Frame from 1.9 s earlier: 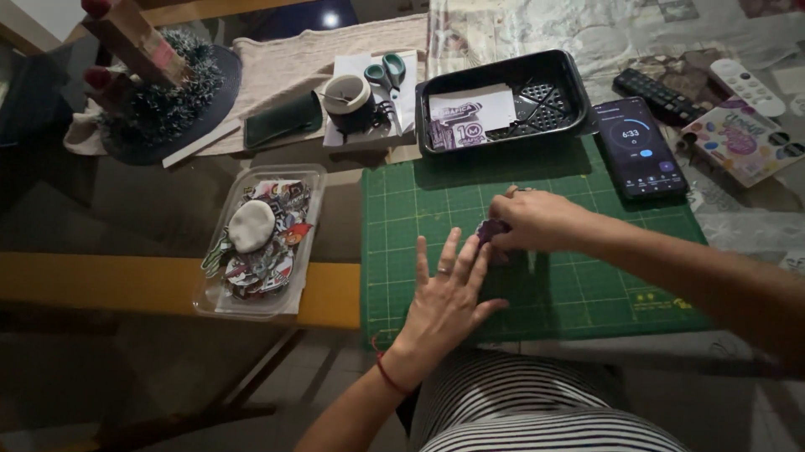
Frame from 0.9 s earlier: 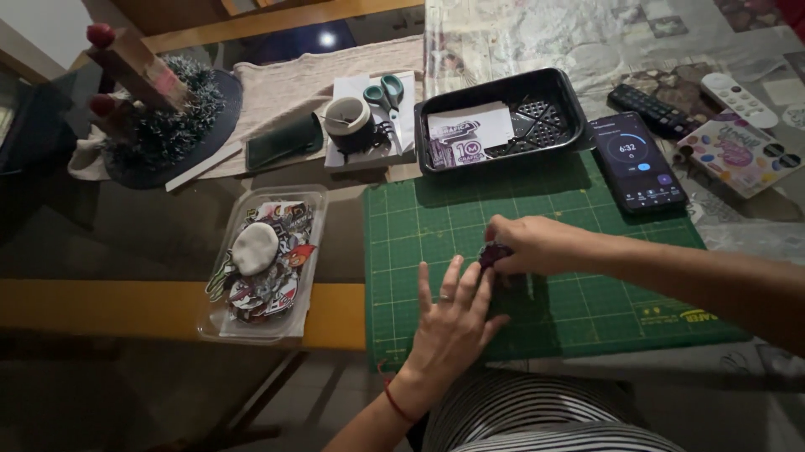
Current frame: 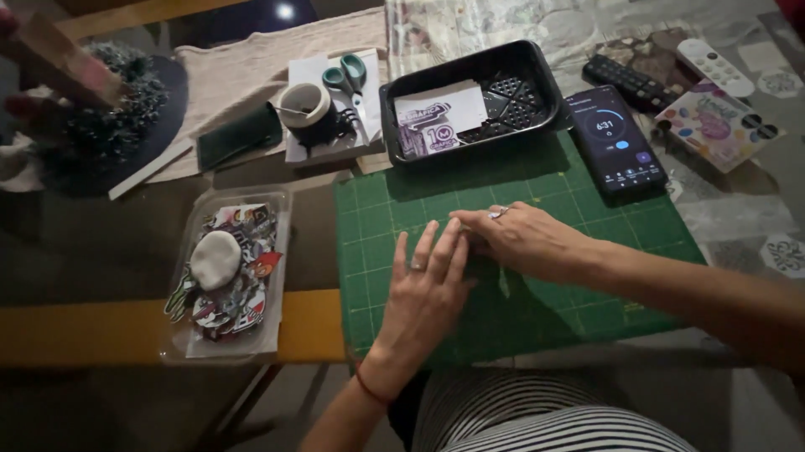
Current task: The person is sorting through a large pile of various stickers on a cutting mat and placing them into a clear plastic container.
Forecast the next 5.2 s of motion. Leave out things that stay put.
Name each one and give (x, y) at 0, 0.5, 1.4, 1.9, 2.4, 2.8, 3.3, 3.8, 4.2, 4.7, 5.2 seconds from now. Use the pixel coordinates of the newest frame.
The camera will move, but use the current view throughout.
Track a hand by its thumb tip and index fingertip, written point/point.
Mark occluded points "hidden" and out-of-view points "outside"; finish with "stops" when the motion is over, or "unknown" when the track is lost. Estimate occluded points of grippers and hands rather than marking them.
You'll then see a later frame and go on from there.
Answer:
round purple sticker: (470, 239) (467, 235) (490, 228) (496, 224) (499, 218) (504, 213) (506, 209) hidden hidden hidden hidden
left hand: (473, 282)/(466, 235) (463, 257)/(461, 214) (484, 257)/(477, 198) (505, 252)/(482, 205) (500, 254)/(487, 208) (513, 242)/(492, 198) (516, 229)/(496, 204) (540, 263)/(542, 198) (527, 240)/(513, 211) (522, 232)/(502, 215) (518, 236)/(500, 207)
right hand: (477, 248)/(455, 215) (477, 253)/(465, 231) (481, 258)/(472, 214) (478, 238)/(468, 205) (481, 236)/(466, 196) (486, 229)/(476, 183) (490, 223)/(473, 182) (512, 241)/(481, 188) (509, 228)/(483, 185) (504, 225)/(481, 187) (501, 225)/(478, 184)

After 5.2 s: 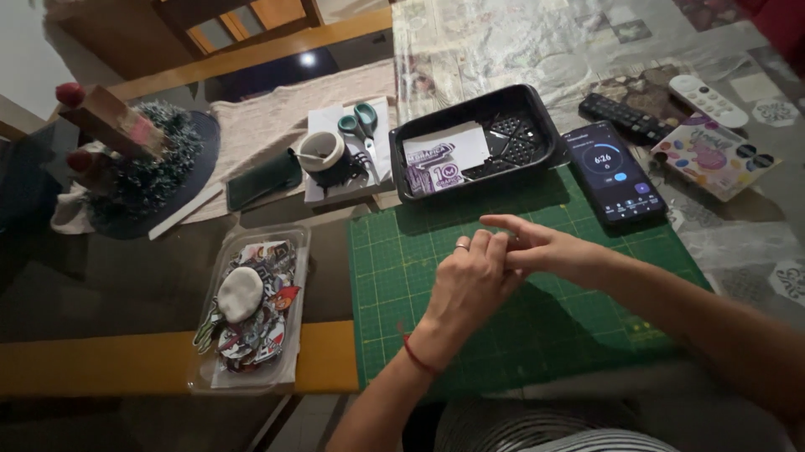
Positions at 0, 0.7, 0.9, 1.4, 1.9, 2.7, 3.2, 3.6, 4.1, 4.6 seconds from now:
round purple sticker: hidden (495, 246) (493, 185) (450, 120) (449, 134) stops
clear plastic container of stickers: (252, 309) (252, 309) (252, 309) (252, 309) (252, 309) (248, 311) (239, 307) (248, 291) (386, 283) (427, 302)
white putty-like disc: (240, 294) (240, 294) (240, 294) (240, 294) (240, 294) (234, 297) (228, 294) (240, 274) (371, 267) (420, 281)
left hand: (521, 270)/(502, 242) (500, 288)/(473, 224) (487, 291)/(453, 235) (479, 304)/(457, 258) (469, 306)/(452, 261) (291, 343)/(278, 339) (258, 348)/(258, 334) (257, 339)/(255, 328) (355, 366)/(365, 349) (394, 369)/(401, 358)
right hand: (503, 260)/(482, 220) (501, 252)/(482, 205) (509, 198)/(491, 165) (453, 118)/(453, 102) (457, 130)/(466, 119) (468, 211)/(454, 172) (496, 244)/(472, 201) (510, 256)/(485, 209) (514, 268)/(488, 226) (441, 310)/(421, 271)

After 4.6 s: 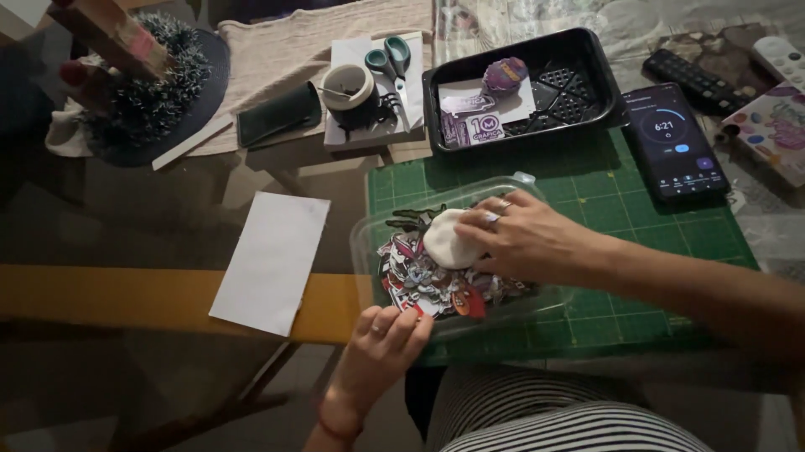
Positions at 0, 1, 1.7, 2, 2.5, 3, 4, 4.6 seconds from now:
clear plastic container of stickers: (458, 261) (463, 269) (511, 250) (501, 256) stops
white putty-like disc: (453, 239) (390, 174) stops
pink-eared bunny sticker: (405, 251) (405, 251) (405, 251) (405, 251) (405, 251) (405, 251) (405, 251) (437, 240)
left hand: (420, 326)/(429, 316) (414, 332)/(426, 323) (472, 320)/(474, 306) (457, 275)/(449, 264) (461, 258)/(448, 232) (469, 253)/(453, 230) (437, 176)/(441, 164) (431, 185)/(435, 187)
right hand: (473, 271)/(455, 228) (425, 174)/(396, 152) (543, 219)/(538, 204) (545, 215)/(548, 206) (579, 184)/(580, 158) (580, 185)/(587, 148) (561, 187)/(558, 168) (458, 244)/(452, 225)

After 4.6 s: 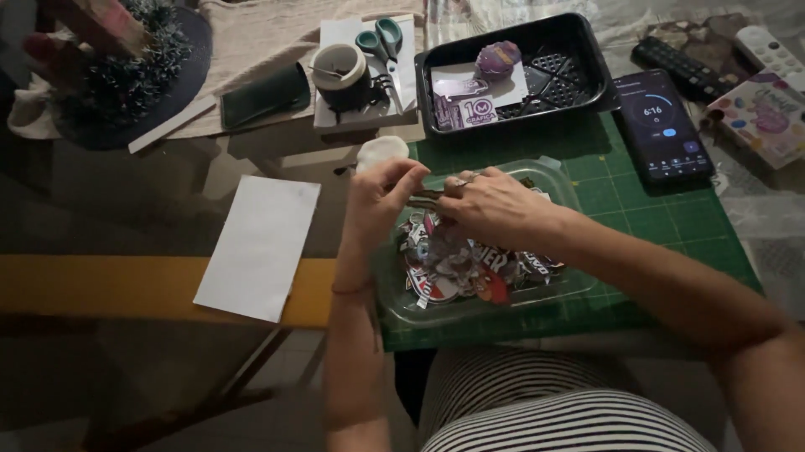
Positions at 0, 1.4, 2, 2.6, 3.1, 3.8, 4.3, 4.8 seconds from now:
pink-eared bunny sticker: (431, 226) (461, 185) (464, 172) (446, 192) (413, 216) (396, 223) stops
Rick cartoon face sticker: (453, 257) (453, 257) (453, 257) (453, 257) (453, 257) (453, 257) (458, 248) (459, 221)
AGV tricolor logo sticker: (494, 257) (494, 257) (494, 257) (494, 257) (494, 257) hidden hidden (505, 243)
left hand: (426, 170)/(429, 172) (445, 193)/(444, 193) (437, 184)/(436, 184) (434, 207)/(436, 169) (403, 231)/(394, 198) (390, 240)/(376, 207) stops
right hand: (451, 231)/(445, 212) (486, 154)/(471, 161) (483, 164)/(479, 163) (486, 199)/(481, 175) (493, 214)/(477, 189) (475, 270)/(452, 223) (479, 271)/(458, 226) (481, 229)/(460, 222)

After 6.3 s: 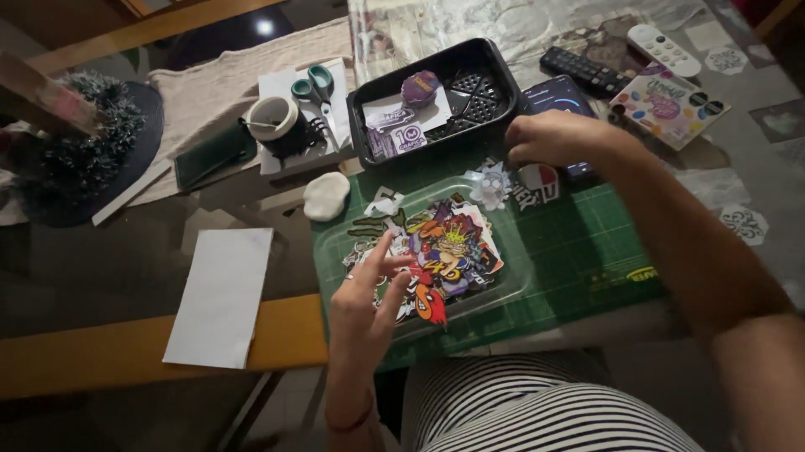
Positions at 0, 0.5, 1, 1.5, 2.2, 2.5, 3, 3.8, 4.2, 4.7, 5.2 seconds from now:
bunch of colorful cartoon stickers: (447, 257) (447, 257) (447, 257) (447, 257) (447, 261) (447, 267) (453, 265) (445, 277) (450, 267) (456, 219) (511, 146)
smartphone showing a timer: (562, 110) (547, 108) (575, 132) stops
left hand: (408, 277)/(389, 234) (356, 276)/(335, 245) (381, 273)/(373, 259) (386, 274)/(372, 258) (406, 283)/(402, 263) (424, 302)/(416, 276) (433, 307)/(428, 299) (425, 300)/(417, 273) (425, 299)/(417, 273) stops
right hand: (511, 158)/(510, 144) (522, 138)/(526, 127) (474, 205)/(464, 174) (464, 235)/(452, 221) (465, 247)/(444, 232) (461, 252)/(452, 246) (455, 270)/(451, 239) (451, 275)/(432, 250) (446, 264)/(437, 249) (448, 211)/(434, 197) (504, 139)/(499, 124)

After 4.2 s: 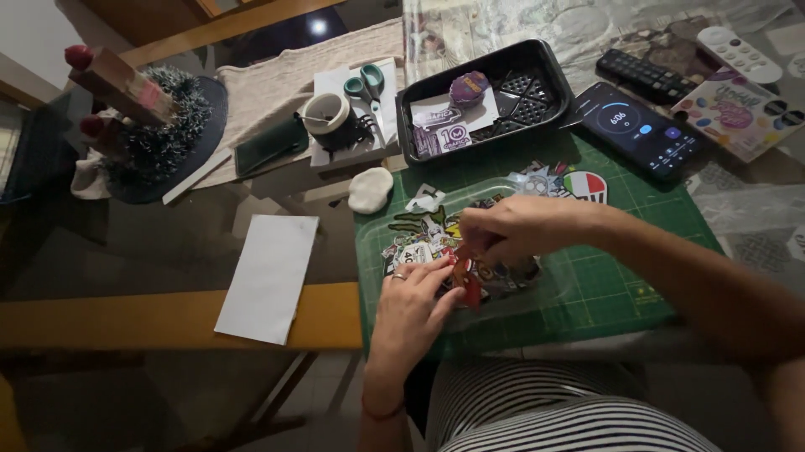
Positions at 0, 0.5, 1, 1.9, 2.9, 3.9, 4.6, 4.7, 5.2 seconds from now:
clear plastic container of stickers: (463, 255) (463, 255) (463, 255) (463, 255) (445, 256) (434, 256) stops
bunch of colorful cartoon stickers: (488, 261) (499, 215) (561, 145) (548, 181) stops
left hand: (460, 292)/(455, 267) (462, 292)/(455, 267) (462, 286)/(454, 268) (443, 320)/(436, 300) (423, 337)/(417, 315) (399, 273)/(389, 262) (412, 280)/(395, 246) (404, 278)/(391, 243) (401, 271)/(413, 245)
right hand: (485, 260)/(476, 244) (490, 207)/(476, 193) (553, 138)/(549, 124) (547, 160)/(546, 138) (496, 224)/(491, 208) (483, 280)/(456, 262) (479, 280)/(463, 264) (479, 277)/(465, 260) (483, 275)/(468, 250)

